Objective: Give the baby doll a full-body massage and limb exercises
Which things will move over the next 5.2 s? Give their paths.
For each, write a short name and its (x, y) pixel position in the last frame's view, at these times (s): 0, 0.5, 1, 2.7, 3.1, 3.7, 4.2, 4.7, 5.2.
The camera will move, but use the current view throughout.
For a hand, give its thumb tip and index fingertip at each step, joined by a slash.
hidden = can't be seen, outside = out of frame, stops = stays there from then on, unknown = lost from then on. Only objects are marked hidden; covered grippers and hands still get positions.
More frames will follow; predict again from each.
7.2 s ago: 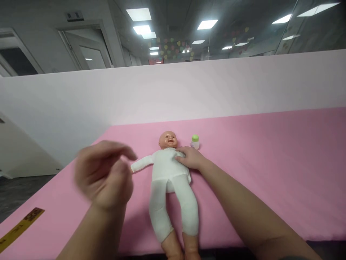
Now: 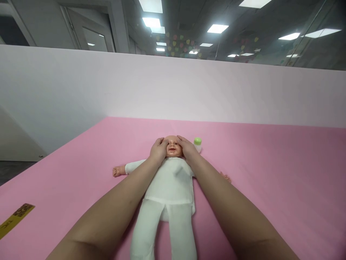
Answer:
baby doll in white outfit: (170, 191) (169, 190) (169, 191) (169, 183) stops
right hand: (177, 140)/(177, 134) (175, 143)/(176, 135) (177, 139)/(177, 136) (178, 145)/(178, 136) (176, 142)/(177, 135) (173, 146)/(177, 134) (178, 140)/(177, 135) (172, 146)/(177, 135) (179, 139)/(178, 135)

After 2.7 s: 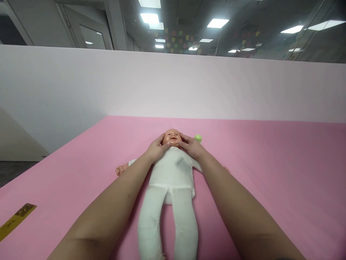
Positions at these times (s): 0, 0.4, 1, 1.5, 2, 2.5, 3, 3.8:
left hand: (171, 142)/(167, 133) (170, 140)/(165, 133) (170, 141)/(163, 133) (165, 137)/(161, 133) (170, 141)/(163, 133) (163, 137)/(163, 133) (171, 141)/(163, 132) (168, 140)/(163, 133)

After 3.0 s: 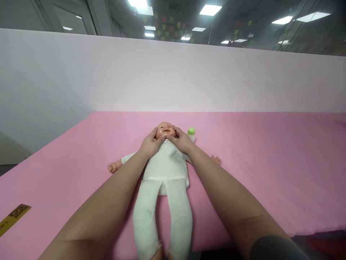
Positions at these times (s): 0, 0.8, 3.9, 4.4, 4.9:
left hand: (165, 136)/(157, 127) (163, 134)/(157, 127) (159, 128)/(157, 125) (184, 121)/(185, 129) (187, 124)/(189, 131)
right hand: (167, 136)/(172, 125) (168, 135)/(172, 126) (173, 132)/(172, 128) (196, 139)/(195, 127) (190, 142)/(189, 130)

